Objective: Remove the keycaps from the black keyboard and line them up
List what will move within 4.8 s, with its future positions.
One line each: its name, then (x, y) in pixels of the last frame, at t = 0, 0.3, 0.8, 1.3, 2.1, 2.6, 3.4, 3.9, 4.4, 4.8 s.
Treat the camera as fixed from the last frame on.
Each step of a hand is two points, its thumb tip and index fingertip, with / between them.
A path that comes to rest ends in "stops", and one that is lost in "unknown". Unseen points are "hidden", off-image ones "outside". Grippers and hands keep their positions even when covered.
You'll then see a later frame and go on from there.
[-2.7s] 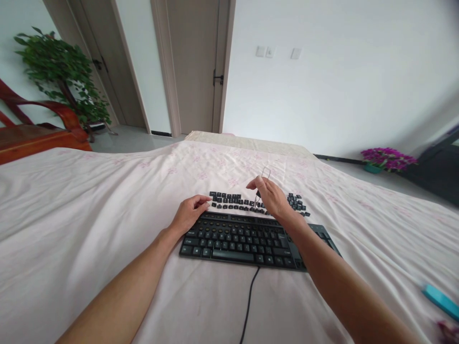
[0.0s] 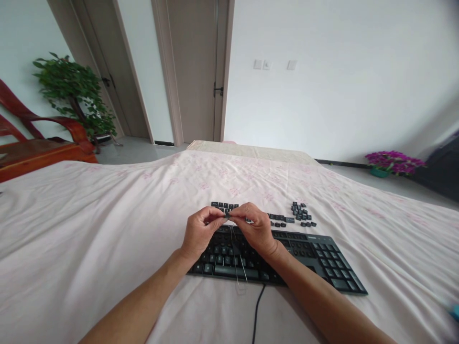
wire keycap puller: (236, 250) (236, 250) (236, 250) (236, 250) (237, 253) (238, 253) (249, 223) (244, 232) (245, 232) (251, 236)
black keycap: (227, 214) (227, 216) (243, 202) (241, 206) stops
left hand: (225, 218)/(223, 217) (225, 218)/(224, 216) (208, 212)/(210, 211) (208, 213)/(210, 212) (208, 214)/(210, 213) (207, 215)/(210, 213) (222, 222)/(226, 221) (232, 244)/(236, 242) (237, 246)/(236, 245) (238, 243)/(242, 240)
right hand: (232, 216)/(230, 215) (231, 217)/(229, 215) (247, 202)/(246, 202) (245, 205)/(244, 205) (244, 240)/(229, 244) (243, 248)/(239, 250) (242, 226)/(241, 230) (238, 235)/(236, 242) (238, 236)/(234, 242) (247, 237)/(243, 242)

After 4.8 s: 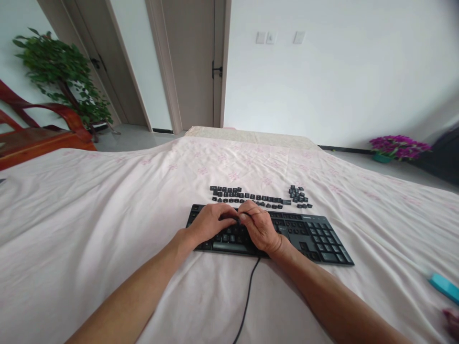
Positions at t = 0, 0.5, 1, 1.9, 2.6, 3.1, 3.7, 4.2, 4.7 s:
wire keycap puller: (247, 215) (242, 207) (242, 206) (260, 190) (264, 184) (252, 208) (249, 215) (260, 218) (248, 208)
black keycap: hidden (232, 210) (233, 211) (245, 190) stops
left hand: (235, 222)/(240, 219) (228, 214)/(230, 195) (230, 216)/(230, 194) (225, 211)/(231, 203) (226, 213)/(232, 209) (234, 222)/(242, 218) (243, 225)/(240, 228) (242, 222)/(244, 221) (236, 214)/(235, 198)
right hand: (244, 215)/(240, 220) (240, 209)/(235, 209) (239, 210)/(239, 211) (249, 190)/(249, 189) (260, 176)/(254, 189) (246, 209)/(244, 216) (242, 218)/(241, 225) (252, 218)/(247, 224) (244, 208)/(243, 210)

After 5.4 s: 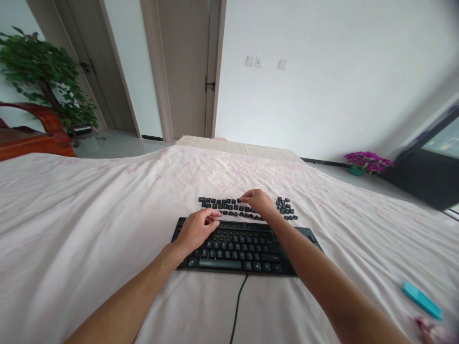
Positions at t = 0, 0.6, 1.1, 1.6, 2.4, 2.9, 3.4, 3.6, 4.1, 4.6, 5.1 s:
wire keycap puller: hidden hidden (263, 196) (250, 215) (249, 236) (258, 227) (245, 224) (247, 227) (253, 215) (258, 204) (263, 194)
black keycap: hidden hidden hidden hidden hidden (239, 227) (233, 225) (234, 225) (244, 200) stops
left hand: (217, 222)/(222, 217) (216, 222)/(222, 218) (218, 225)/(223, 221) (225, 236)/(231, 228) (238, 237)/(236, 241) (231, 232)/(234, 231) (231, 228)/(229, 225) (231, 228)/(229, 226) (213, 219)/(218, 217) stops
right hand: (242, 199)/(244, 200) (242, 200)/(244, 202) (254, 192)/(247, 205) (241, 219)/(240, 229) (243, 236)/(239, 243) (251, 226)/(244, 231) (239, 223)/(240, 229) (238, 226)/(237, 228) (249, 199)/(249, 199) (249, 200)/(248, 200) (254, 186)/(249, 196)

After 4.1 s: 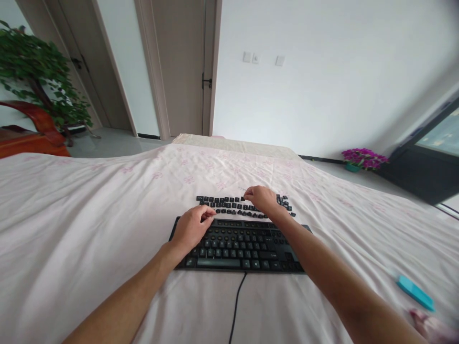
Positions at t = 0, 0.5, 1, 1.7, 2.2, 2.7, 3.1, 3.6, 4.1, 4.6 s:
wire keycap puller: (251, 212) (256, 201) (261, 191) (256, 218) (251, 228) (260, 233) (265, 223) (247, 225) hidden hidden
black keycap: hidden hidden hidden hidden hidden hidden (245, 224) (238, 226) (248, 200) (247, 199)
left hand: (211, 218)/(216, 216) (211, 218)/(216, 217) (211, 219)/(216, 218) (229, 232)/(236, 229) (237, 237)/(238, 238) (244, 236)/(242, 238) (236, 234)/(240, 216) (235, 232)/(236, 207) (230, 228)/(237, 218) (230, 228)/(238, 219)
right hand: (247, 197)/(247, 197) (247, 198)/(246, 198) (252, 184)/(247, 194) (248, 222)/(247, 229) (240, 230)/(240, 237) (250, 231)/(247, 239) (258, 220)/(251, 224) (243, 226)/(242, 227) (253, 199)/(251, 199) (252, 199)/(250, 198)

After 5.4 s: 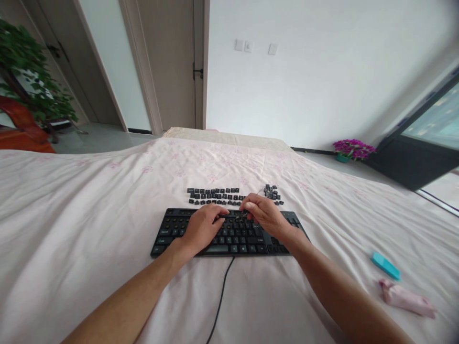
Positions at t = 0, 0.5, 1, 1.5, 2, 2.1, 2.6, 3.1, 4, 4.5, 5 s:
wire keycap puller: (252, 204) (245, 214) (241, 217) (248, 221) (253, 209) (249, 206) (241, 218) (237, 224) (241, 215) (249, 203) (253, 203)
left hand: (222, 220)/(228, 215) (228, 225)/(233, 223) (234, 226)/(233, 228) (237, 225)/(234, 226) (233, 221)/(232, 222) (232, 219)/(231, 220) (230, 215)/(229, 216) (224, 209)/(226, 209) (228, 215)/(231, 213) (233, 219)/(231, 214) (232, 217)/(229, 212)
right hand: (244, 202)/(242, 210) (235, 217)/(236, 223) (232, 219)/(233, 227) (242, 219)/(240, 228) (251, 208)/(243, 211) (244, 207)/(239, 210) (238, 222)/(232, 219) (235, 226)/(231, 223) (237, 215)/(237, 221) (237, 214)/(234, 219) (236, 216)/(232, 214)

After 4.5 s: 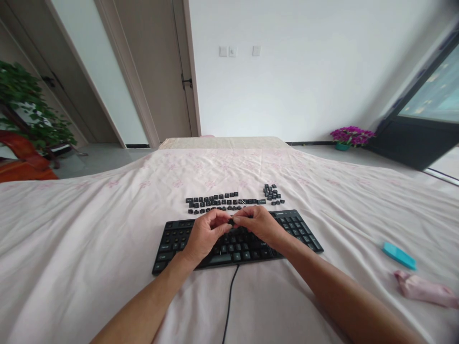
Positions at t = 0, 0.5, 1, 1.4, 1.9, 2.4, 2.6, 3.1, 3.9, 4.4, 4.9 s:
wire keycap puller: (246, 207) (250, 207) (251, 209) (251, 211) (248, 213) (246, 213) (245, 213) (240, 217) (257, 190) hidden hidden
black keycap: (232, 222) (230, 221) (229, 223) (229, 225) (227, 218) (226, 219) (227, 219) (230, 218) (243, 193) stops
left hand: (232, 226)/(230, 220) (230, 224)/(227, 219) (227, 226)/(228, 223) (226, 227)/(228, 223) (226, 224)/(223, 218) (228, 224)/(223, 221) (229, 223)/(225, 222) (228, 221)/(234, 219) (224, 217)/(229, 212) (224, 223)/(231, 222) (224, 224)/(231, 223)
right hand: (235, 220)/(233, 225) (234, 223)/(230, 220) (233, 223)/(231, 224) (232, 224)/(231, 224) (231, 219)/(232, 223) (230, 221)/(228, 216) (230, 221)/(229, 217) (234, 218)/(229, 220) (247, 194)/(246, 195) (245, 191)/(245, 191) (244, 190)/(244, 190)

